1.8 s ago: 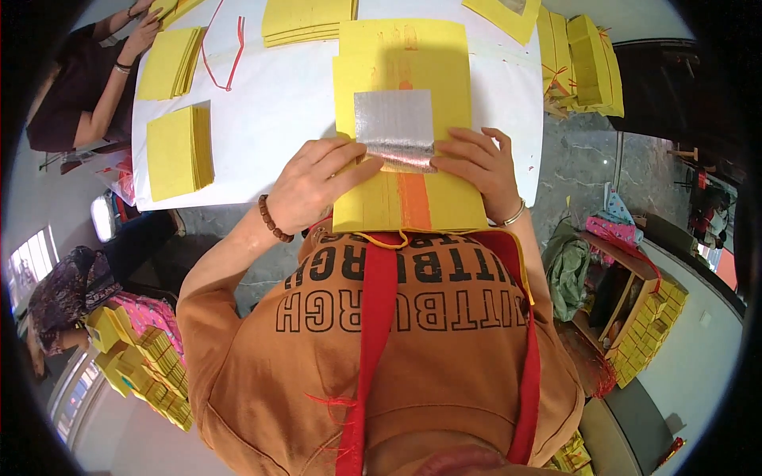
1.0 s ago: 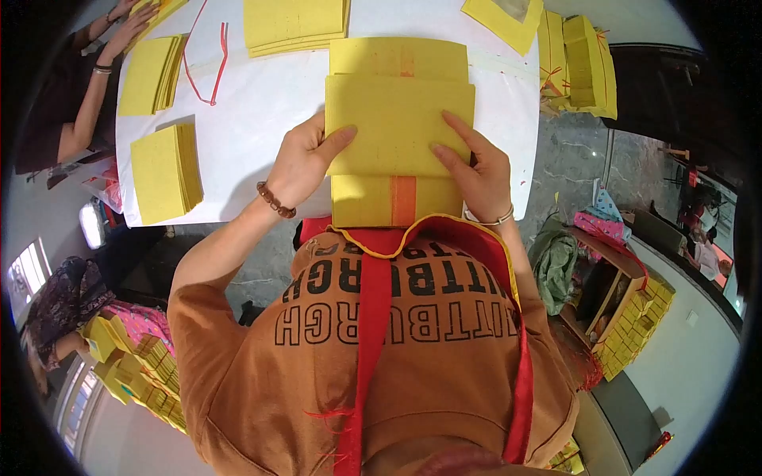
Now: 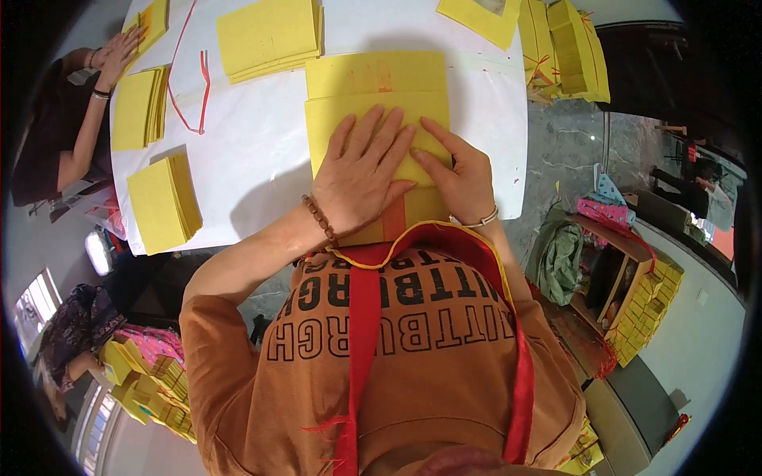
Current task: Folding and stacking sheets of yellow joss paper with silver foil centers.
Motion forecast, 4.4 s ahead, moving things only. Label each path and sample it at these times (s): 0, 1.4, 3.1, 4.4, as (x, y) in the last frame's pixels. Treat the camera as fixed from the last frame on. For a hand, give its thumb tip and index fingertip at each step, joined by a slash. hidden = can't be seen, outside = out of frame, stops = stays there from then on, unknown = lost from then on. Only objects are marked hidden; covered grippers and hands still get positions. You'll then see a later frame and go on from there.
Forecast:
yellow joss paper sheet with silver foil: (379, 140) (382, 141) (284, 34) hidden
left hand: (404, 185)/(409, 130) (386, 195)/(387, 127) (264, 69)/(297, 29) (348, 228)/(353, 215)

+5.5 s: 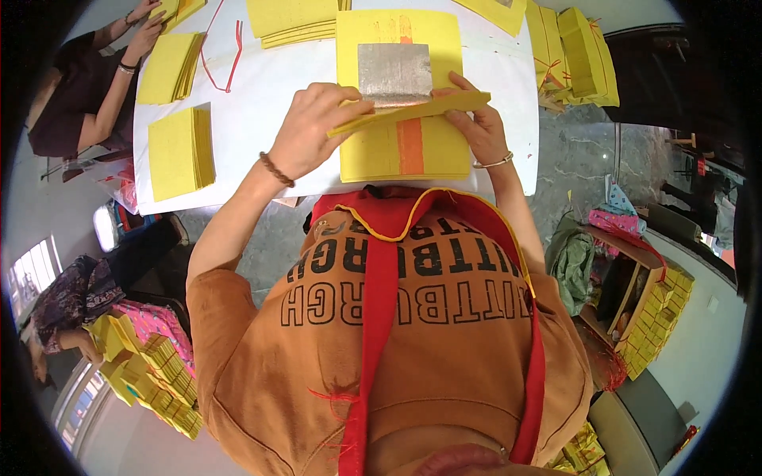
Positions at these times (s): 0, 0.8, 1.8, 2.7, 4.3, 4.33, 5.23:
yellow joss paper sheet with silver foil: (401, 86) (396, 102) (398, 101) (394, 97) (292, 1) (295, 2) (313, 12)
left hand: (350, 132)/(368, 99) (349, 118)/(352, 117) (341, 102)/(330, 93) (403, 122)/(413, 75) (285, 13)/outside (290, 16)/outside (290, 22)/(268, 35)
right hand: (450, 111)/(440, 93) (441, 117)/(438, 104) (434, 109)/(441, 92) (389, 124)/(396, 70) (501, 22)/(471, 20) (492, 9)/(463, 11) (340, 16)/(355, 12)

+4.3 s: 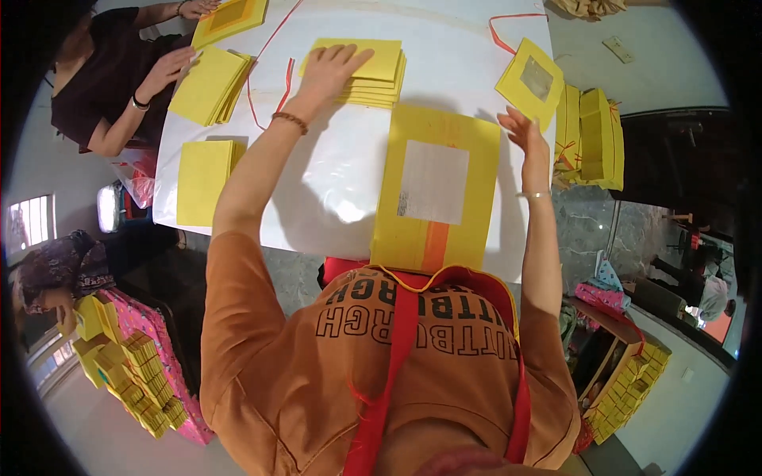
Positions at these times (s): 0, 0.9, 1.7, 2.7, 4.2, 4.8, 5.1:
yellow joss paper sheet with silver foil: (355, 58) (364, 67) hidden (389, 52) (392, 64) stops
stack of folded yellow joss paper: (355, 81) (363, 76) (396, 68) (389, 56) (389, 93) stops
left hand: (346, 70)/(370, 51) (342, 72)/(317, 76) (376, 94)/(360, 58) (371, 57)/(338, 40) (364, 105)/(372, 90) (368, 170)/(395, 172) (370, 171)/(384, 157)
right hand: (536, 123)/(508, 112) (392, 81)/(404, 77) (409, 99)/(423, 54) (410, 74)/(408, 49) (479, 207)/(481, 180) (487, 198)/(478, 175) (503, 198)/(487, 171)

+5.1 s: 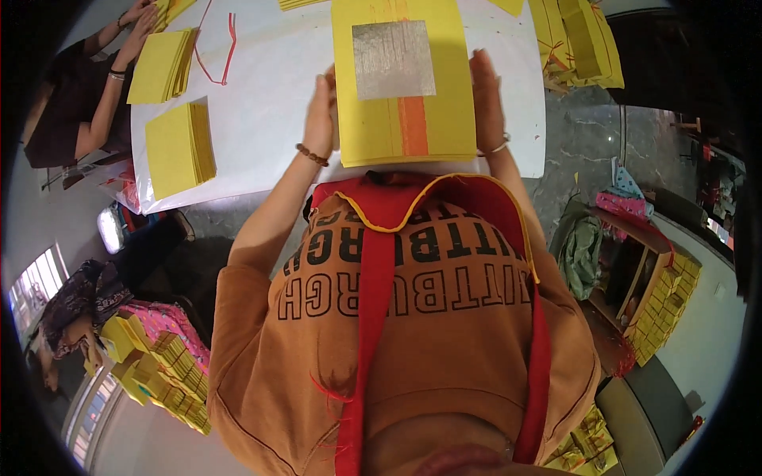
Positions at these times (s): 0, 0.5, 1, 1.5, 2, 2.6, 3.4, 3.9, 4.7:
yellow joss paper sheet with silver foil: (399, 69) (401, 73) (399, 74) (400, 74) (399, 75) (402, 77) (406, 90) (404, 76) (404, 74)
left hand: (328, 80)/(344, 67) (368, 163)/(379, 124) (364, 160)/(376, 125) (364, 143)/(367, 136) (359, 122)/(357, 124) (369, 112)/(366, 60) (359, 122)/(364, 109) (362, 87)/(364, 84) (349, 84)/(338, 71)
right hand: (486, 78)/(462, 57) (478, 102)/(447, 98) (467, 122)/(438, 109) (482, 113)/(437, 112) (446, 127)/(438, 104) (452, 126)/(446, 108) (451, 130)/(447, 118) (446, 104)/(453, 69) (448, 89)/(454, 64)

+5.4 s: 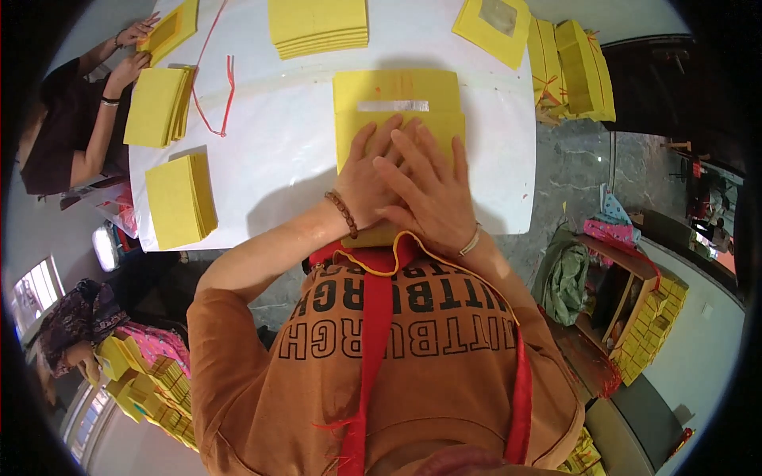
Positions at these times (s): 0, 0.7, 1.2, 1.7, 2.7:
yellow joss paper sheet with silver foil: (400, 157) (402, 159) (403, 154) (401, 150) (323, 15)
left hand: (414, 188)/(425, 142) (400, 199)/(401, 138) (399, 200)/(408, 146) (401, 180)/(422, 149) (316, 32)/(336, 10)
right hand: (399, 191)/(413, 143) (391, 188)/(403, 140) (425, 182)/(436, 142) (455, 176)/(454, 131) (463, 184)/(463, 155)

